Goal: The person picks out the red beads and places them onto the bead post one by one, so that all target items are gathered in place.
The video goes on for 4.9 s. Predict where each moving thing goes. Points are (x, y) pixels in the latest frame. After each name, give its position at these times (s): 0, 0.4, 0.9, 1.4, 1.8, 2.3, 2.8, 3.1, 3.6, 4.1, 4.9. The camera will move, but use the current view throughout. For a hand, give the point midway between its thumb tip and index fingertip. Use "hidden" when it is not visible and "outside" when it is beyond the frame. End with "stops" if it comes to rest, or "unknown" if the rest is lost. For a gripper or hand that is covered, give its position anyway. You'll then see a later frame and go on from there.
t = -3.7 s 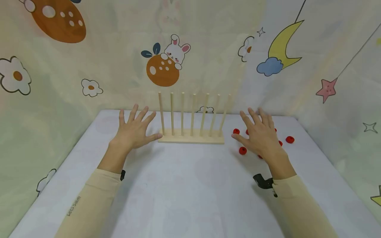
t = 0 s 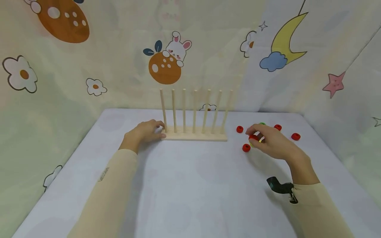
red bead: (254, 138) (236, 136) (218, 122) (201, 111) (191, 114) (183, 109) (171, 101) (167, 97) (164, 90) (163, 94) (166, 130)
right hand: (251, 139) (234, 138) (217, 124) (200, 113) (189, 116) (180, 110) (168, 102) (164, 97) (161, 89) (159, 88) (168, 105)

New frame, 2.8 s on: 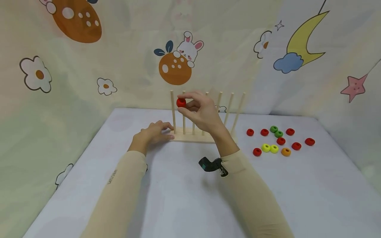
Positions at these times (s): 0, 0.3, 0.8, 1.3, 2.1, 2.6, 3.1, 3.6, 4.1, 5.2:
red bead: (181, 102) (177, 98) (175, 91) (172, 95) (175, 132) stops
right hand: (179, 104) (175, 98) (172, 90) (169, 89) (179, 106) (187, 119) (204, 126) (220, 131) (231, 132) (254, 143)

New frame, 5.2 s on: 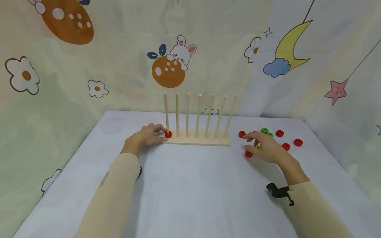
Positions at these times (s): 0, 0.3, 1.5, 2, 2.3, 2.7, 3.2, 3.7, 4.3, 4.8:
red bead: (249, 153) (249, 153) (250, 152) (250, 152) (247, 148) (241, 146) (232, 144) (225, 140) (218, 136) (212, 133)
right hand: (246, 144) (251, 148) (251, 154) (247, 153) (245, 151) (242, 148) (232, 146) (224, 143) (216, 139) (210, 136)

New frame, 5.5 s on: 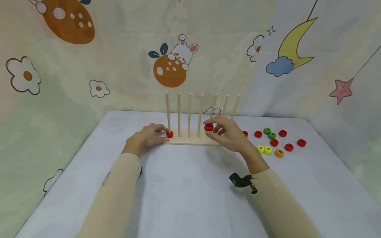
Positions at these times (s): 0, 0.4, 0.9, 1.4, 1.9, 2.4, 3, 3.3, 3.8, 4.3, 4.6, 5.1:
red bead: (209, 128) (201, 124) (194, 123) (187, 117) (173, 113) (170, 100) (170, 90) (167, 93) (170, 131) stops
right hand: (206, 131) (198, 127) (191, 124) (184, 119) (171, 115) (167, 101) (167, 90) (164, 93) (165, 96) (179, 98) (190, 106) (213, 120)

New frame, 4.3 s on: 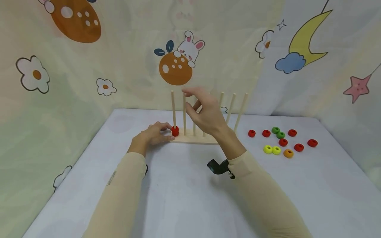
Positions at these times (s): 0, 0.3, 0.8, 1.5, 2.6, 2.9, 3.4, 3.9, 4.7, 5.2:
right hand: (185, 97) (195, 105) (219, 119) (239, 122) (254, 125) (253, 126) (251, 130) (249, 134) (251, 131) (252, 134)

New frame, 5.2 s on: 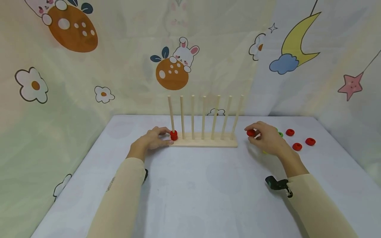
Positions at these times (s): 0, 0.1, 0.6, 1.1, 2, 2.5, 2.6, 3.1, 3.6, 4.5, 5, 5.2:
red bead: (251, 133) (249, 133) (244, 131) (237, 127) (224, 124) (212, 118) (209, 118) (198, 115) (189, 111) (173, 97) (170, 99) (173, 128)
right hand: (249, 135) (249, 135) (244, 132) (236, 128) (221, 127) (208, 121) (205, 120) (194, 117) (184, 113) (169, 99) stops

